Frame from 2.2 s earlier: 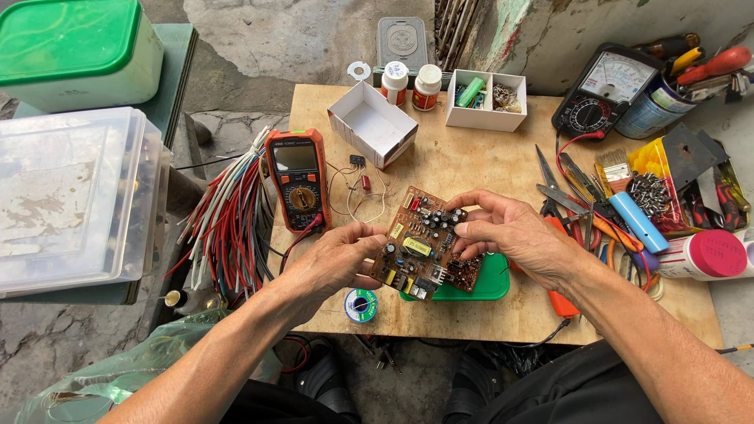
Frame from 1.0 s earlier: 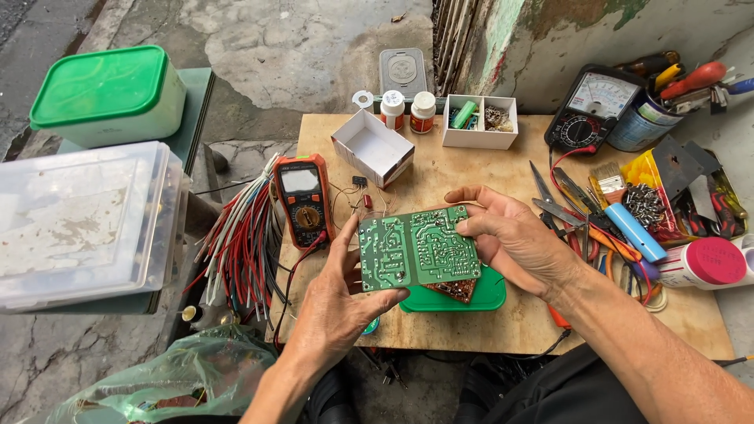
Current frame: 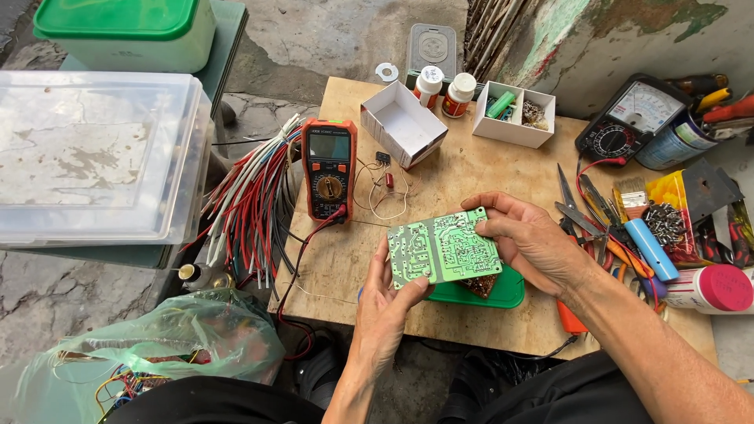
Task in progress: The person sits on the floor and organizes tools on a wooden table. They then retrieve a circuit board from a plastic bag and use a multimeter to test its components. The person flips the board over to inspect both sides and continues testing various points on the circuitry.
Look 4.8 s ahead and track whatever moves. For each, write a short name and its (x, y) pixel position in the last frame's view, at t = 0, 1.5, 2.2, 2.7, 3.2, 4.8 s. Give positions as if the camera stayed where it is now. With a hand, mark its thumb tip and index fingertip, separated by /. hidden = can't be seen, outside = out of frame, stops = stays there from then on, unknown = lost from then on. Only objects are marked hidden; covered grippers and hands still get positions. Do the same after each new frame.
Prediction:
brown and green circuit board with yellow transformer: (443, 249) (446, 271) (450, 272) (413, 248) (411, 250) (394, 243)
left hand: (424, 278)/(389, 232) (414, 268)/(422, 266) (417, 266)/(430, 262) (391, 261)/(392, 253) (399, 263)/(400, 252) (392, 259)/(384, 246)
right hand: (475, 229)/(463, 209) (462, 222)/(444, 236) (462, 232)/(453, 240) (465, 264)/(457, 253) (463, 264)/(459, 260) (621, 238)/(619, 226)

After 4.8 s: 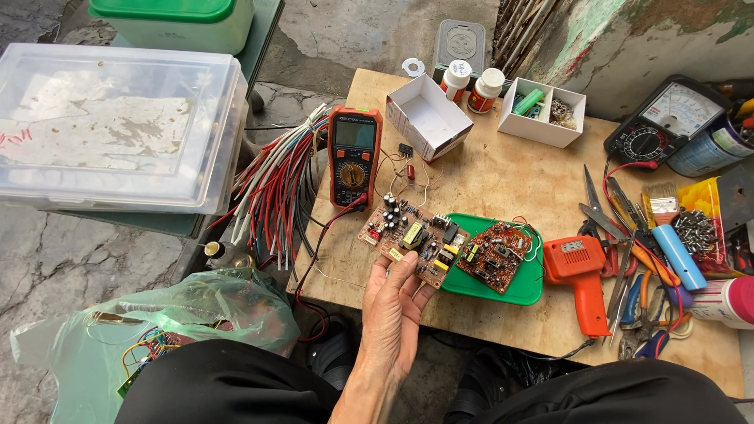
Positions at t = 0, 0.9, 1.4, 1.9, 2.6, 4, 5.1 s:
brown and green circuit board with yellow transformer: (413, 239) (415, 239) (417, 241) (423, 245) (462, 267) (483, 291) (482, 293)
left hand: (411, 255)/(403, 242) (421, 260)/(410, 238) (424, 263)/(411, 244) (422, 268)/(412, 255) (434, 272)/(445, 261) (457, 286)/(453, 269) (458, 286)/(461, 275)
right hand: (652, 249)/(649, 236) (667, 324)/(670, 310) (625, 343)/(628, 329) unknown

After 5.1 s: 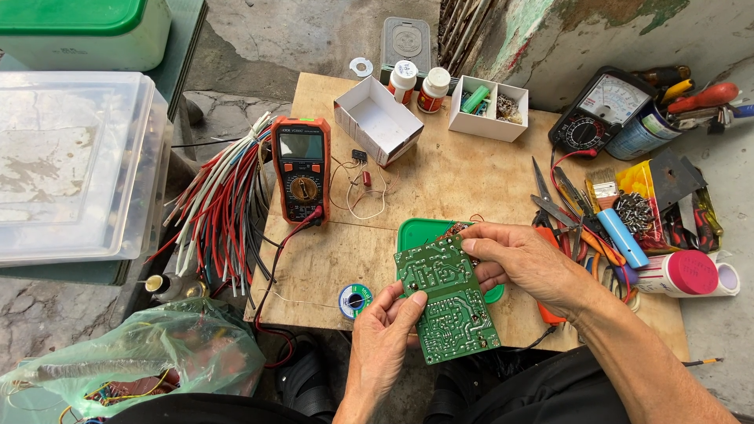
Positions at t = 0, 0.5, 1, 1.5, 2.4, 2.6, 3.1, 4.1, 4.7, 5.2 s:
brown and green circuit board with yellow transformer: (445, 298) (446, 299) (445, 299) (445, 300) (419, 264) (422, 264) (420, 265) (443, 301) (448, 300) (442, 275)
left hand: (421, 295)/(423, 281) (421, 295)/(421, 283) (421, 295)/(418, 283) (420, 294)/(416, 283) (405, 283)/(392, 249) (409, 288)/(397, 261) (412, 292)/(399, 267) (392, 273)/(408, 290) (390, 273)/(417, 278) (422, 292)/(415, 261)
right hand: (463, 245)/(455, 249) (463, 246)/(453, 245) (462, 246)/(451, 246) (461, 247)/(452, 247) (447, 276)/(437, 256) (449, 276)/(440, 261) (450, 278)/(438, 262) (447, 253)/(431, 249) (448, 253)/(431, 247) (460, 251)/(437, 230)

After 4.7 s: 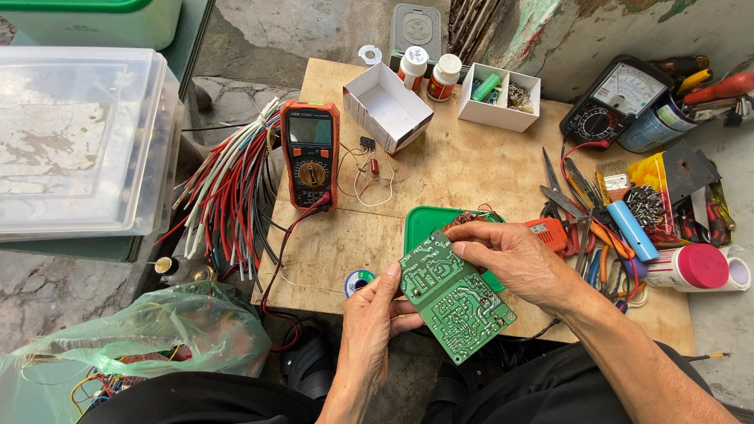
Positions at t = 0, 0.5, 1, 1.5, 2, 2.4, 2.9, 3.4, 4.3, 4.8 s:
brown and green circuit board with yellow transformer: (454, 296) (448, 270) (441, 259) (434, 249) (434, 248) (431, 248) (435, 255) stops
left hand: (395, 267)/(423, 273) (428, 287)/(421, 256) (415, 289)/(387, 234) (406, 285)/(391, 251) (406, 281)/(404, 262) (406, 285)/(394, 268) (411, 278)/(387, 252) (415, 275)/(397, 260) stops
right hand: (455, 247)/(437, 242) (467, 246)/(444, 225) (462, 271)/(462, 250) (494, 269)/(464, 257) (500, 269)/(465, 255) (500, 266)/(467, 257) (463, 272)/(466, 253) (450, 275)/(461, 257) stops

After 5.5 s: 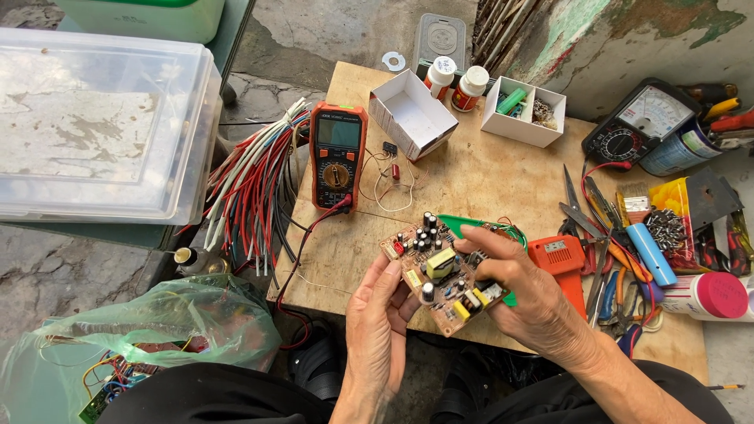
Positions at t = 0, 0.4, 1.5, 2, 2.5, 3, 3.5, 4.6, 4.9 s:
brown and green circuit board with yellow transformer: (442, 272) (432, 271) (424, 272) (414, 264) (441, 269) stops
left hand: (391, 265)/(401, 248) (391, 265)/(395, 242) (385, 266)/(389, 246) (374, 270)/(372, 252) (407, 285)/(387, 256) (401, 277)/(396, 262) (403, 278)/(399, 263) (403, 279)/(400, 263) (399, 287)/(390, 269)
right hand: (504, 293)/(476, 281) (496, 295)/(459, 270) (479, 303)/(448, 275) (479, 289)/(462, 235) (483, 263)/(475, 245) (481, 266)/(472, 247) (484, 261)/(470, 248) (492, 255)/(479, 250) (479, 271)/(475, 247)

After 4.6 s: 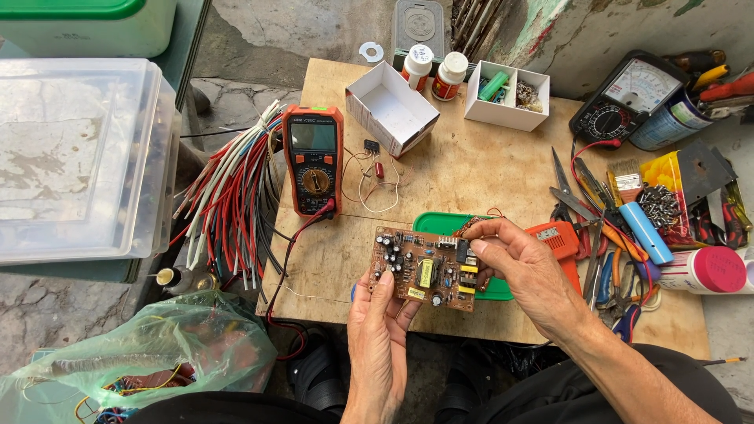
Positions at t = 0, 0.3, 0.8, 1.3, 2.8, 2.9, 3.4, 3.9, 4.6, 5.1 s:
brown and green circuit board with yellow transformer: (423, 269) (419, 266) (413, 276) (408, 264) (401, 262) (400, 260) (404, 258) (389, 260) (392, 280) (388, 279)
left hand: (386, 276)/(383, 260) (382, 285)/(373, 267) (371, 288)/(357, 253) (371, 281)/(360, 256) (372, 274)/(364, 254) (371, 276)/(361, 255) (378, 278)/(367, 259) (348, 276)/(346, 252) (342, 282)/(339, 238) (355, 280)/(359, 248)
right hand: (475, 244)/(462, 240) (462, 262)/(457, 237) (458, 281)/(454, 253) (456, 275)/(451, 246) (446, 276)/(444, 249) (442, 276)/(442, 247) (443, 266)/(447, 242) (435, 276)/(443, 257) (439, 289)/(450, 279) (438, 291)/(442, 278)

